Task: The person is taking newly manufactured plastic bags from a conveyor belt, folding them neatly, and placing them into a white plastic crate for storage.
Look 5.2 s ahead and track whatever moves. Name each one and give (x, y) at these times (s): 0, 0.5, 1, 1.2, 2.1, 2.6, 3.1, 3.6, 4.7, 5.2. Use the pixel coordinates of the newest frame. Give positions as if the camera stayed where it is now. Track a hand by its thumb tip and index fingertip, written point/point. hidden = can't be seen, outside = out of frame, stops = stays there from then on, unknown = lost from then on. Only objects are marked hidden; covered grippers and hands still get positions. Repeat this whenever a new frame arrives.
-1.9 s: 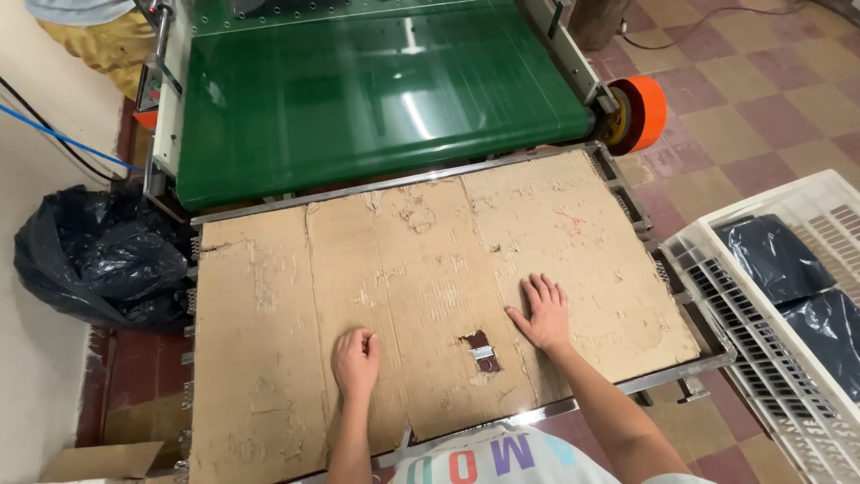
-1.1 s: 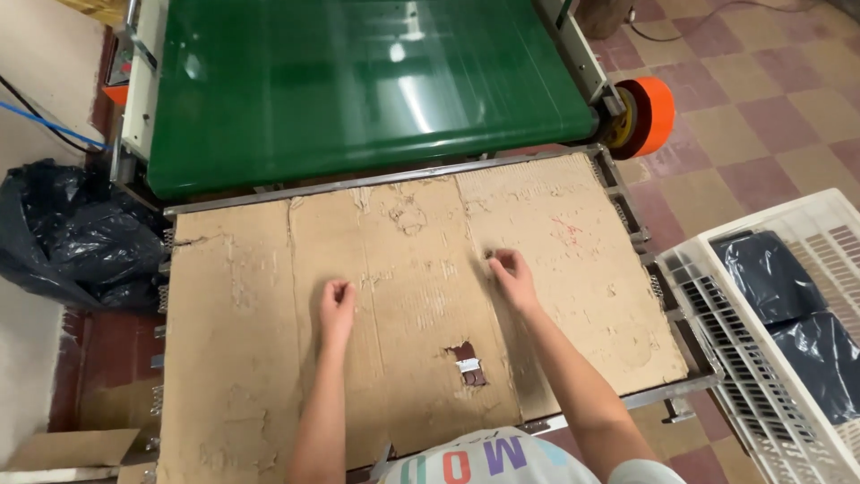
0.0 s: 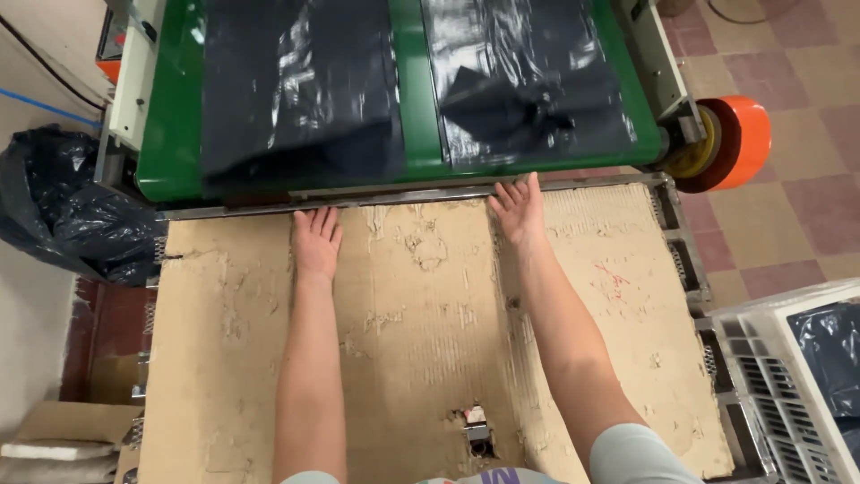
black plastic bag: (301, 91) (263, 301) (297, 406) (302, 390) (276, 449) outside (287, 409) (341, 330) (324, 382) (323, 382)
black plastic bag: (527, 81) (546, 189) (555, 200) stops
left hand: (295, 210)/(315, 205) (270, 324)/(284, 335) (318, 407)/(280, 389) (351, 407)/(309, 384) (379, 483)/(350, 438) outside (93, 404)/(157, 350) (258, 367)/(256, 374) (266, 462)/(250, 467) (362, 390)/(334, 367)
right hand: (536, 170)/(519, 182) (517, 333)/(464, 315) (428, 356)/(450, 314) (418, 349)/(440, 314) (405, 365)/(416, 316) outside (422, 251)/(420, 249) (444, 263)/(451, 246) (474, 415)/(483, 414) (397, 303)/(410, 282)

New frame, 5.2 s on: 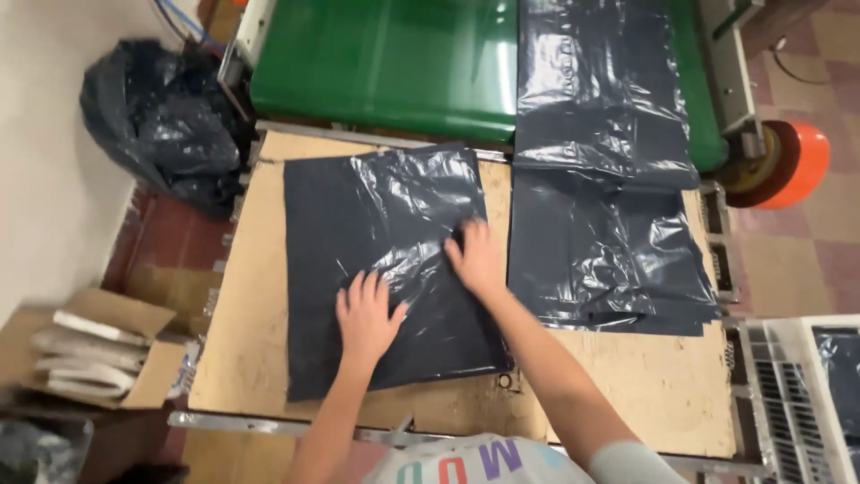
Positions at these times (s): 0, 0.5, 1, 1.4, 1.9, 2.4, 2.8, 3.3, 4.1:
black plastic bag: (392, 269) (393, 267) (392, 316) (396, 320) (395, 324) (393, 373) (382, 338) (374, 318) (374, 318)
left hand: (404, 307)/(384, 280) (415, 271)/(409, 253) (269, 250)/(282, 250) (348, 282)/(327, 261) (356, 400)/(331, 344) (383, 385)/(385, 393) (334, 339)/(329, 339) (629, 346)/(643, 309) (628, 242)/(619, 233)
right hand: (447, 241)/(462, 226) (447, 184)/(460, 171) (479, 328)/(477, 321) (459, 294)/(449, 284) (463, 297)/(478, 265) (431, 436)/(400, 423) (490, 378)/(482, 365) (701, 308)/(708, 313) (616, 305)/(636, 278)

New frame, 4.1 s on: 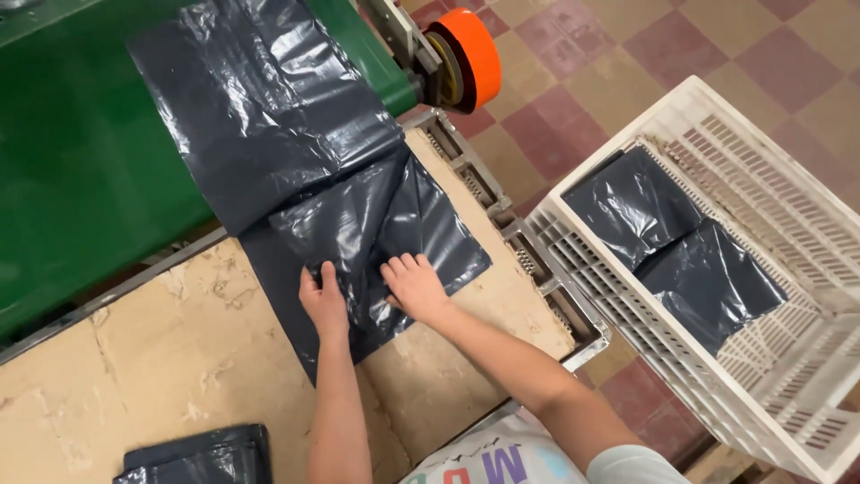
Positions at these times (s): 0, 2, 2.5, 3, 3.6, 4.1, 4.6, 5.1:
black plastic bag: (312, 175) (381, 359) (393, 275) (382, 276) (393, 296) (408, 325) (396, 321) (439, 342)
left hand: (328, 261)/(320, 254) outside (290, 273)/(284, 276) (321, 275)/(284, 260) (293, 280)/(342, 263) (306, 325)/(294, 320) (359, 430)/(326, 410) (435, 383)/(427, 379)
right hand: (389, 301)/(384, 268) (554, 387)/(547, 385) (430, 213)/(441, 199) (408, 204)/(438, 182) (414, 220)/(411, 204) (482, 300)/(482, 301) (492, 314)/(484, 306) (443, 441)/(423, 412)

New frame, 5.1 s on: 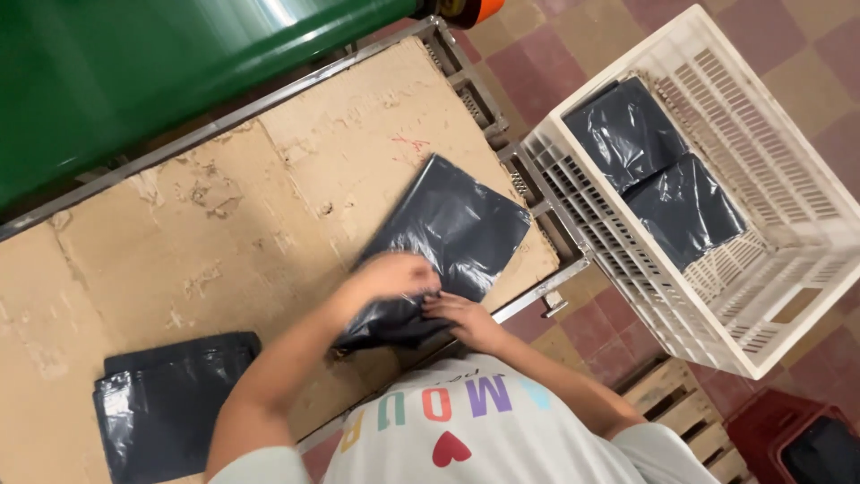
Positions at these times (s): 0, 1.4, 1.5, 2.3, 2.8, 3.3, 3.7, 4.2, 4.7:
black plastic bag: (437, 253) (201, 397) (201, 401) (191, 380) (193, 389) (184, 396) (208, 406) (522, 240) (683, 220)
left hand: (439, 283)/(428, 283) (96, 459)/(89, 474) (99, 460)/(106, 473) (48, 467)/(90, 429) (96, 431)/(94, 429) (134, 390)/(87, 398) (187, 421)/(175, 400) (476, 286)/(463, 272) (510, 302)/(513, 303)
right hand: (445, 335)/(423, 314) (259, 389)/(256, 373) (250, 392)/(246, 376) (208, 375)/(211, 363) (209, 395)/(219, 377) outside/(179, 472) (237, 411)/(214, 344) (589, 256)/(587, 257) (713, 234)/(708, 233)

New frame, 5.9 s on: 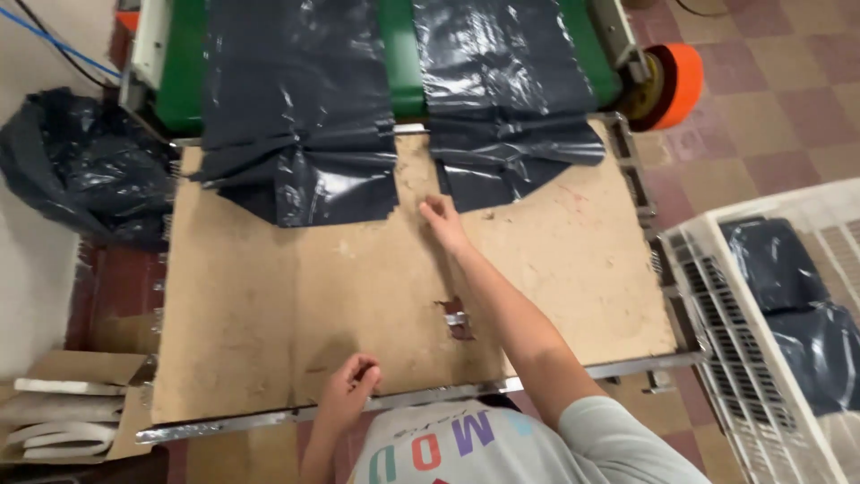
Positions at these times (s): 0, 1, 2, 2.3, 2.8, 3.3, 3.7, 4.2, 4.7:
black plastic bag: (298, 110) (292, 136) (321, 201) (320, 210) (316, 210) (317, 216) (313, 214) (303, 323) (327, 240)
left hand: (375, 369)/(378, 369) (387, 231)/(384, 225) (318, 203)/(306, 201) (301, 236)/(293, 229) (315, 354)/(305, 341) (358, 361)/(344, 321) (281, 358)/(278, 330) outside (195, 202)/(225, 217)
right hand: (422, 204)/(426, 198) (328, 169)/(326, 171) (408, 282)/(415, 285) (409, 284)/(415, 288) (414, 280)/(414, 285) (415, 277)/(420, 278) (384, 257)/(377, 233) (445, 410)/(442, 404) (392, 167)/(400, 159)

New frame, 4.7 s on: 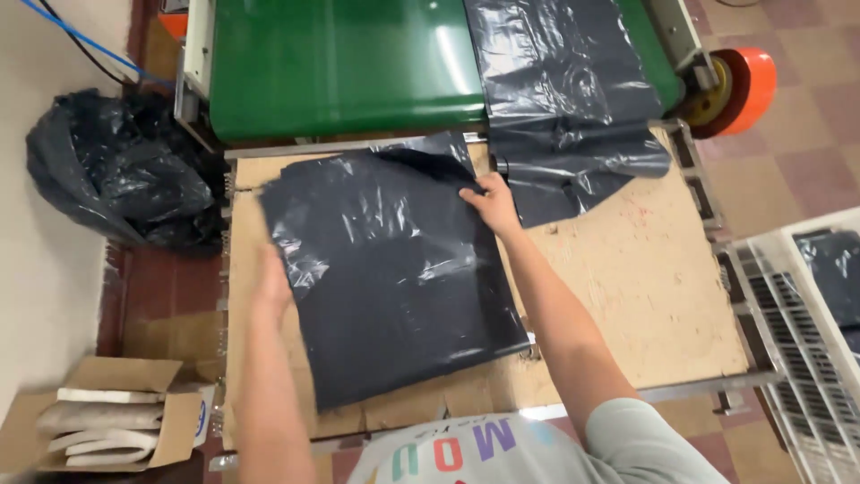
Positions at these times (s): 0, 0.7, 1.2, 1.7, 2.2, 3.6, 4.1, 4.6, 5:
black plastic bag: (390, 269) (399, 255) (393, 252) (404, 308) (401, 306) (353, 314) stops
black plastic bag: (564, 105) (564, 105) (564, 105) (564, 105) (564, 105) (564, 105) (651, 78) (686, 172) (695, 226)
left hand: (264, 238)/(286, 248) (397, 251)/(381, 229) (398, 241)/(396, 232) (284, 265)/(318, 265) (365, 398)/(358, 371) (453, 235)/(432, 225) (517, 177)/(510, 171) (511, 252)/(492, 254) (512, 312)/(498, 299)
right hand: (464, 195)/(472, 186) (450, 177)/(472, 165) (442, 156)/(444, 146) (497, 297)/(496, 294) (500, 312)/(497, 310) (641, 232)/(648, 226) (663, 167)/(678, 143) (696, 244)/(699, 228) (700, 306)/(722, 270)

